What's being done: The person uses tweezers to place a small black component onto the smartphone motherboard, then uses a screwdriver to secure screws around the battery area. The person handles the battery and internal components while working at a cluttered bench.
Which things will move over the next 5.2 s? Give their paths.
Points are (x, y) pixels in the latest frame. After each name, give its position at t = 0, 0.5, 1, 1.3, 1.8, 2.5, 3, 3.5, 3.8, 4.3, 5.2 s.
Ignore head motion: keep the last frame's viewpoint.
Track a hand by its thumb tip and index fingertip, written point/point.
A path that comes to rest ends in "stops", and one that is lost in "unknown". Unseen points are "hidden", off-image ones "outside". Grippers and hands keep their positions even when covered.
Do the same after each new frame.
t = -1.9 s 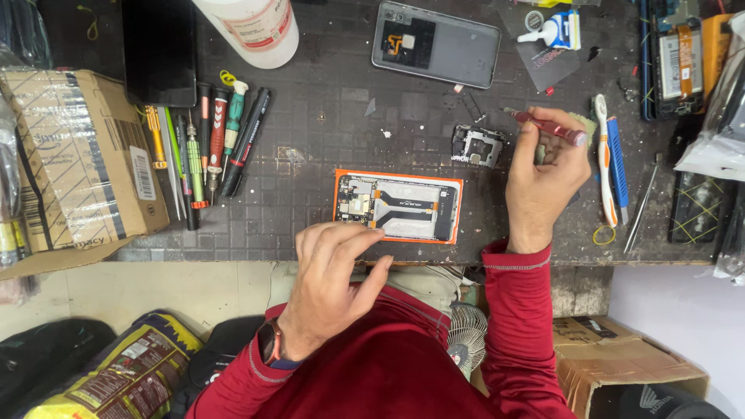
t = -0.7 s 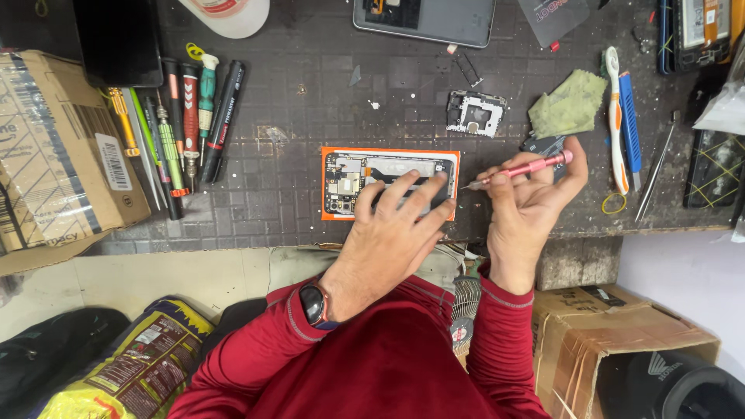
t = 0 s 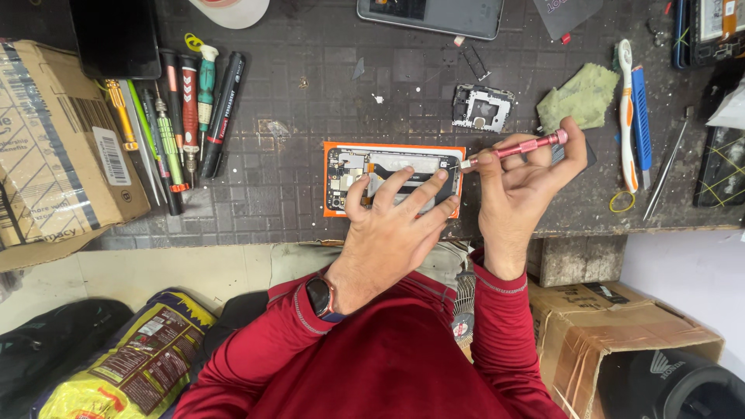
pink-red metal precision screwdriver: (516, 149) (515, 150) (515, 159) (482, 177) (469, 173) (476, 174) (474, 169) (487, 168) (481, 172) (477, 171) (498, 51)
right hand: (485, 153)/(563, 127) (485, 153)/(564, 129) (482, 161)/(566, 141) (462, 173)/(512, 163) (471, 183)/(487, 173) (477, 187)/(520, 174) (476, 187)/(512, 169) (479, 178)/(518, 157) (474, 189)/(506, 163) (481, 181)/(511, 163) (477, 58)/(532, 20)

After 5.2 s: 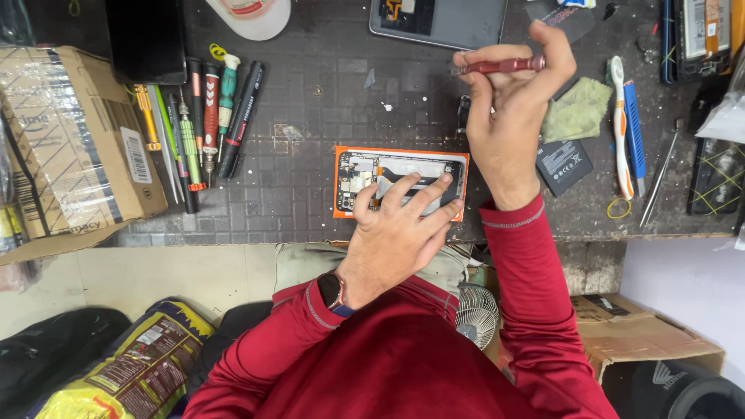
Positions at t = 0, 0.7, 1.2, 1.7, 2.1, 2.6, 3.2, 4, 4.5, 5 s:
pink-red metal precision screwdriver: (499, 66) (482, 65) (528, 119) (524, 177) (518, 175) (516, 174) (517, 177) (490, 190) (495, 194) (496, 195)
left hand: (444, 227)/(458, 202) (445, 227)/(456, 204) (443, 227)/(457, 204) (443, 223)/(451, 184) stops
right hand: (479, 74)/(532, 38) (467, 66)/(502, 47) (503, 120)/(589, 88) (501, 176)/(582, 162) (492, 175)/(572, 157) (491, 173)/(569, 155) (491, 176)/(570, 159) (493, 197)/(497, 185) (492, 209)/(533, 205) (488, 204)/(527, 196)

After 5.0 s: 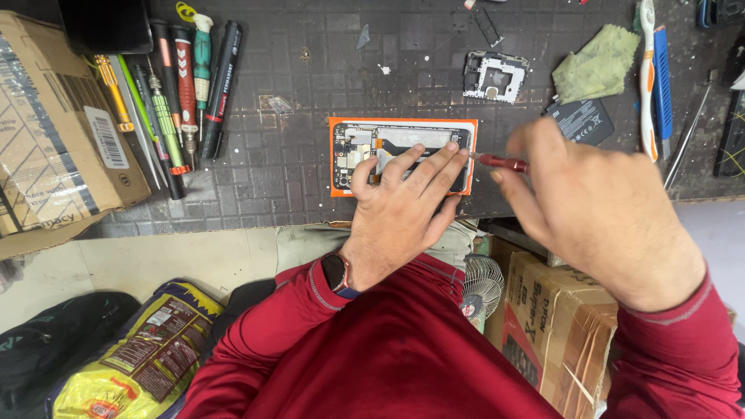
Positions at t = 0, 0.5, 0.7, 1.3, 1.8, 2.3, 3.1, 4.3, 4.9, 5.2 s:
pink-red metal precision screwdriver: (508, 164) (508, 157) (504, 161) (574, 48) outside (485, 11) (513, 122) (504, 8) (521, 119) (518, 122)
left hand: (455, 197)/(462, 150) (455, 196)/(460, 153) (454, 195)/(460, 154) (456, 196)/(461, 155) (456, 197)/(459, 157) (454, 197)/(460, 156) (455, 171)/(445, 135) (380, 34)/outside (444, 156)/(437, 131) (440, 156)/(438, 129)
right hand: (499, 174)/(543, 164) (503, 165)/(539, 151) (507, 174)/(554, 172) (544, 48)/(630, 11) (481, 5)/outside (456, 23)/outside (486, 129)/(561, 74) (492, 7)/outside (491, 120)/(577, 93) (485, 122)/(571, 95)

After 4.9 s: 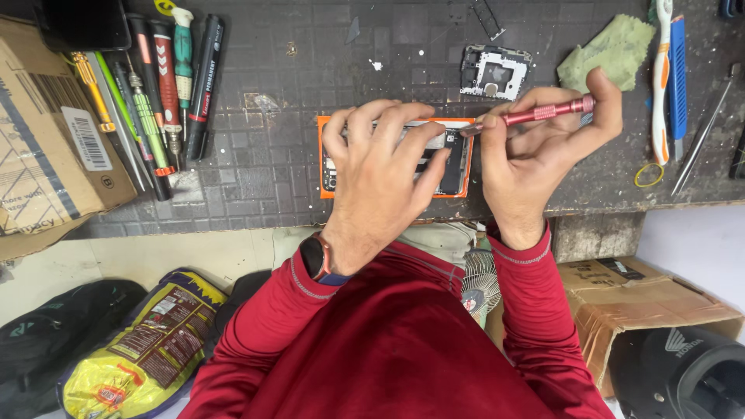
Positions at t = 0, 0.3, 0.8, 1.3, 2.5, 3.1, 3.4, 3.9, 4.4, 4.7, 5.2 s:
pink-red metal precision screwdriver: (527, 115) (524, 118) (524, 115) (526, 113) (518, 117) (489, 134) (482, 133) (492, 126) (495, 132) (507, 130) (496, 134)
right hand: (496, 114)/(589, 88) (490, 116)/(582, 91) (482, 116)/(582, 87) (489, 110)/(588, 85) (479, 123)/(556, 86) (467, 131)/(505, 118) (479, 136)/(484, 120) (477, 139)/(539, 125) (487, 141)/(532, 112) (493, 139)/(552, 125) (488, 144)/(523, 117)

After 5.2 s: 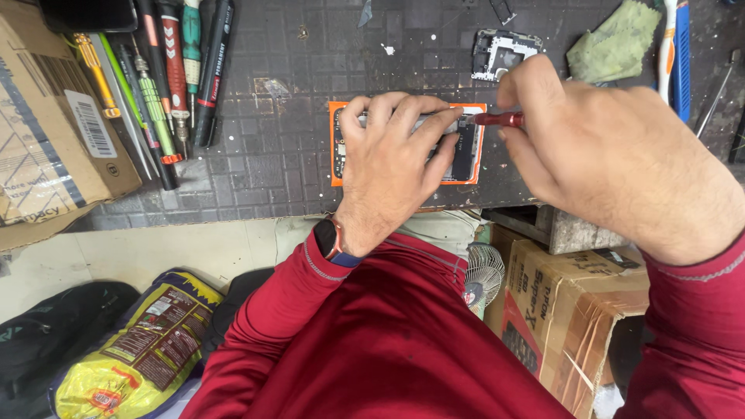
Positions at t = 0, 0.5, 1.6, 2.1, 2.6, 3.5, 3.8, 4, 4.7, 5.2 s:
pink-red metal precision screwdriver: (505, 120) (499, 114) hidden hidden hidden (547, 165) (543, 164) stops
left hand: (450, 138)/(453, 109) (450, 139)/(454, 111) (449, 136)/(452, 112) (450, 137)/(453, 110) (449, 137)/(454, 109) (450, 155)/(460, 141) (450, 154)/(459, 140) (450, 154)/(458, 140) (456, 158)/(459, 139) (457, 158)/(460, 146)
right hand: (497, 130)/(532, 102) (502, 128)/(553, 108) outside outside (534, 7)/outside (507, 152)/(622, 155) (502, 152)/(612, 155) (501, 152)/(607, 153) (502, 153)/(605, 153) (500, 156)/(598, 157)

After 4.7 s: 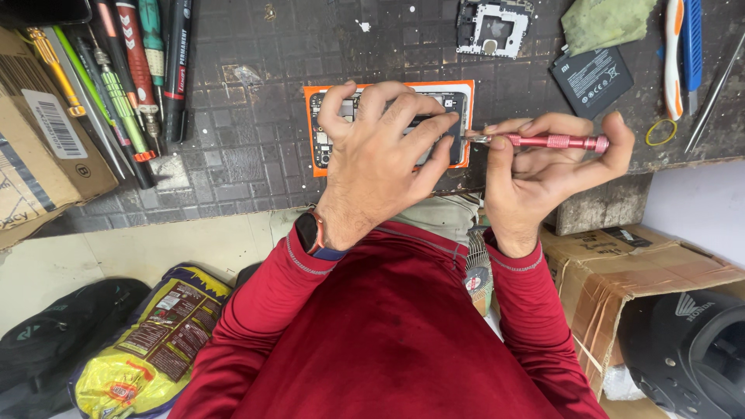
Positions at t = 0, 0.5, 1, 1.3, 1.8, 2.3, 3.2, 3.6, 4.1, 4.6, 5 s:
pink-red metal precision screwdriver: (538, 141) (533, 143) (540, 141) (538, 145) (500, 152) (507, 142) (516, 134) (509, 142) (501, 141) (542, 69) (487, 11)
left hand: (446, 140)/(449, 120) (448, 140)/(450, 127) (440, 152)/(462, 136) (441, 147)/(456, 130) (438, 150)/(456, 129) (442, 148)/(459, 128) stops
right hand: (497, 133)/(605, 126) (494, 136)/(597, 131) (498, 133)/(601, 130) (498, 134)/(600, 133) (498, 144)/(522, 144) (507, 162)/(560, 152) (511, 147)/(554, 123) (512, 156)/(560, 144) (498, 155)/(531, 134) (512, 77)/(584, 30) (468, 15)/outside

